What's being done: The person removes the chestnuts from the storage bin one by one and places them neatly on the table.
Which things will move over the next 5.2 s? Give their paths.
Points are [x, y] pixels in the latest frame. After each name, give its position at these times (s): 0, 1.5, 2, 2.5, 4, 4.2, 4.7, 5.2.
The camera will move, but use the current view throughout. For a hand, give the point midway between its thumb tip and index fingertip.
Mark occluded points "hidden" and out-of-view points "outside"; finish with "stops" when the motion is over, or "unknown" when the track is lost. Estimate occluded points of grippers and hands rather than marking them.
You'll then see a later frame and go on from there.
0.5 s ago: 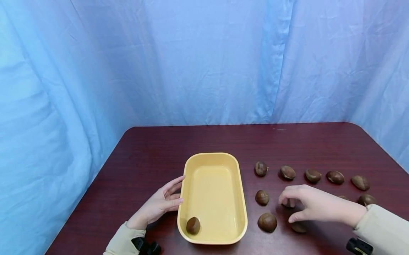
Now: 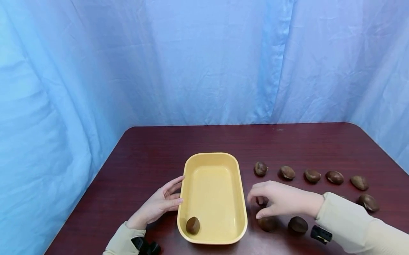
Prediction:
brown chestnut: [193, 225] [193, 225] [193, 225] [197, 232] [244, 203] [263, 194] [313, 197] [329, 217]
right hand: [255, 211] [194, 223] [190, 236] [188, 241] [242, 209] [260, 199] [309, 197] [323, 215]

